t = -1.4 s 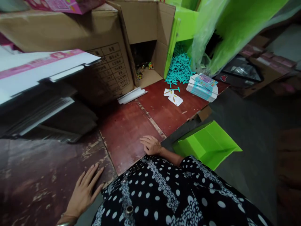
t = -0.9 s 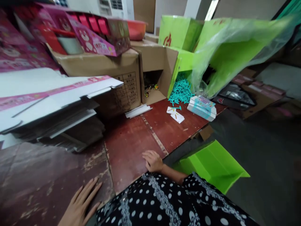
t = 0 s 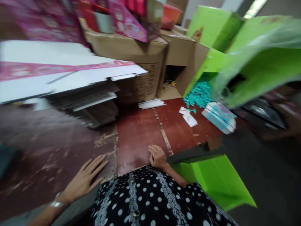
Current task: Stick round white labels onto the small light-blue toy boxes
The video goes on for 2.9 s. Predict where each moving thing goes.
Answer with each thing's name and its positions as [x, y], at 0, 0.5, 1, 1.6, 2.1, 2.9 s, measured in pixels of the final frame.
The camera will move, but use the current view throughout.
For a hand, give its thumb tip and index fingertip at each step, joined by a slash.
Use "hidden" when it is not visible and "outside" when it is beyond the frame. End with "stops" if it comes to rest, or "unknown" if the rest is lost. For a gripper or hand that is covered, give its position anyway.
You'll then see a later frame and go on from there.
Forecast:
stack of small light-blue toy boxes: [6, 160] [6, 160] [6, 160] outside outside outside
left hand: [103, 175]/[110, 161] [61, 178]/[61, 171] outside outside outside unknown
right hand: [153, 155]/[148, 149] [140, 149]/[135, 150] unknown

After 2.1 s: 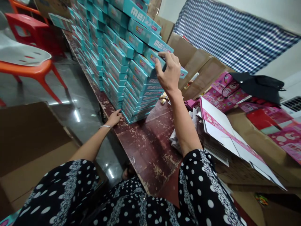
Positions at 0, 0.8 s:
right hand: [154, 58]/[156, 57] [167, 61]/[163, 63]

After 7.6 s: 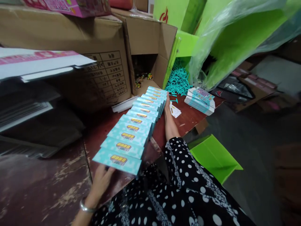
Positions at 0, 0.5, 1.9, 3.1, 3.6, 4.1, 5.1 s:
stack of small light-blue toy boxes: [139, 122] [149, 109] [143, 110] stops
white label sheet strip: [124, 107] [124, 107] [124, 107] [107, 136] [78, 184] [68, 173] [111, 167]
left hand: [115, 164]/[115, 161] [126, 135]/[122, 130] [115, 143]/[113, 138] [92, 167]/[97, 159] [61, 220]/[69, 200] outside [103, 158]/[104, 160]

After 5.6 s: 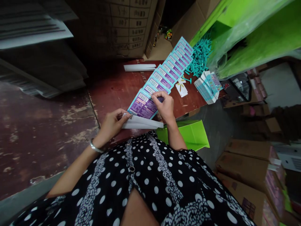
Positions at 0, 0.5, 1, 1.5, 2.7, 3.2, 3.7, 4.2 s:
white label sheet strip: [141, 122] [141, 120] [145, 119] [148, 119] [148, 123] [149, 120] [147, 116] [146, 113]
left hand: [131, 116]/[129, 118] [132, 114]/[130, 116] [134, 111]/[135, 115] [137, 110]/[134, 116] [139, 108]/[135, 115] [137, 109]/[133, 117] [128, 105]/[128, 113] [132, 116]/[132, 109]
right hand: [152, 96]/[153, 99] [151, 99]/[151, 93] [137, 111]/[138, 112] [160, 88]/[160, 91] [136, 115]/[135, 117] [162, 81]/[163, 84] [155, 100]/[156, 90] [159, 111]/[158, 110]

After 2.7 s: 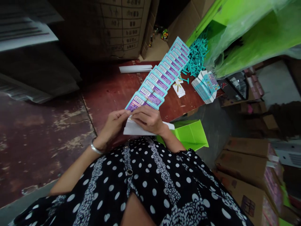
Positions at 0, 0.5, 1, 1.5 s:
white label sheet strip: [143, 127] [144, 124] [141, 121] [138, 117]
left hand: [134, 112]/[132, 119] [133, 112]/[129, 121] [123, 109]/[124, 117] [127, 121]/[127, 114]
right hand: [132, 119]/[131, 121] [159, 82]/[160, 86] [152, 102]/[152, 92] [156, 115]/[154, 113]

